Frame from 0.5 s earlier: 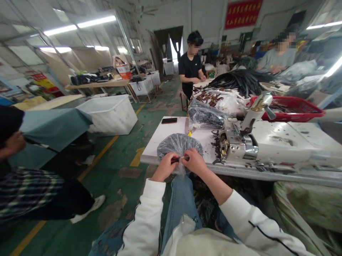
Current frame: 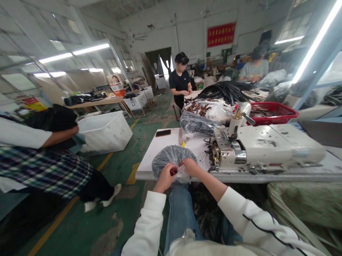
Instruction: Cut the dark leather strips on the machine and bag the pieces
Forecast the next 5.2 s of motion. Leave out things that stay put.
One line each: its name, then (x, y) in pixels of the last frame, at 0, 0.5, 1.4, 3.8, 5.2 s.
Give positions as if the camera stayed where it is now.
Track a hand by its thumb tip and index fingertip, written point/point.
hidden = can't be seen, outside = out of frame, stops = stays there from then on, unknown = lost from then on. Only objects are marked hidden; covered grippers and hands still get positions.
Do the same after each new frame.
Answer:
left hand: (177, 175)/(177, 172) (177, 169)/(178, 167) (174, 168)/(174, 164) (174, 142)/(170, 139) unknown

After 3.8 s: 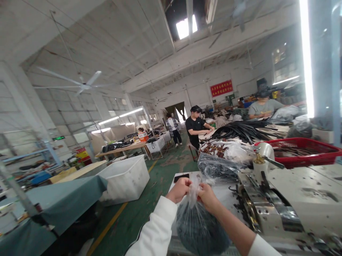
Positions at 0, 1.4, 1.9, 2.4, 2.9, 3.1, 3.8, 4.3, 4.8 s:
clear plastic bag of dark leather pieces: (201, 223) (203, 216) (204, 213) (204, 218) (205, 219) stops
right hand: (191, 189)/(192, 189) (201, 217)/(202, 213) (200, 227)/(201, 224) (204, 227)/(205, 229) (202, 219)/(201, 220) (203, 217)/(203, 222) (203, 218)/(204, 220) (204, 212)/(207, 217) (203, 218)/(202, 217)

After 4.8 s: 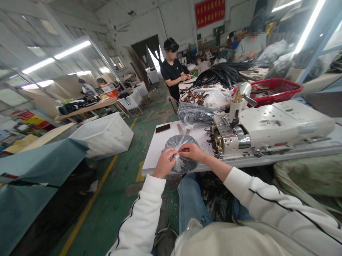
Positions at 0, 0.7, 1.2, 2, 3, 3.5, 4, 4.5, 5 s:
left hand: (174, 157)/(178, 156) (175, 155)/(175, 152) (180, 151)/(177, 147) (176, 160)/(177, 155) (180, 164)/(178, 162) (180, 159)/(181, 158) (179, 162)/(183, 159) (179, 164)/(181, 163) (183, 165)/(181, 163)
right hand: (179, 154)/(178, 154) (180, 156)/(179, 154) (179, 147)/(179, 147) (180, 160)/(178, 155) (184, 163)/(179, 161) (184, 158)/(180, 159) (184, 158)/(186, 159) (185, 159)/(189, 161) (188, 152)/(191, 156)

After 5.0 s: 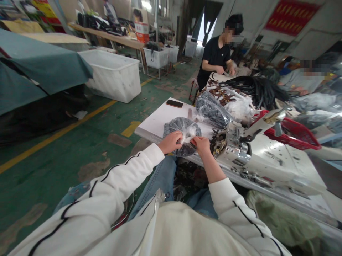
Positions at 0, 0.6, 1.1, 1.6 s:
clear plastic bag of dark leather pieces: (182, 135) (186, 134) (190, 135) (186, 137)
left hand: (181, 145)/(181, 142) (175, 147)/(174, 137) (187, 161)/(196, 155) (196, 170)/(199, 169)
right hand: (191, 137)/(191, 141) (187, 158)/(185, 156) (190, 154)/(188, 150) (192, 171)/(189, 162)

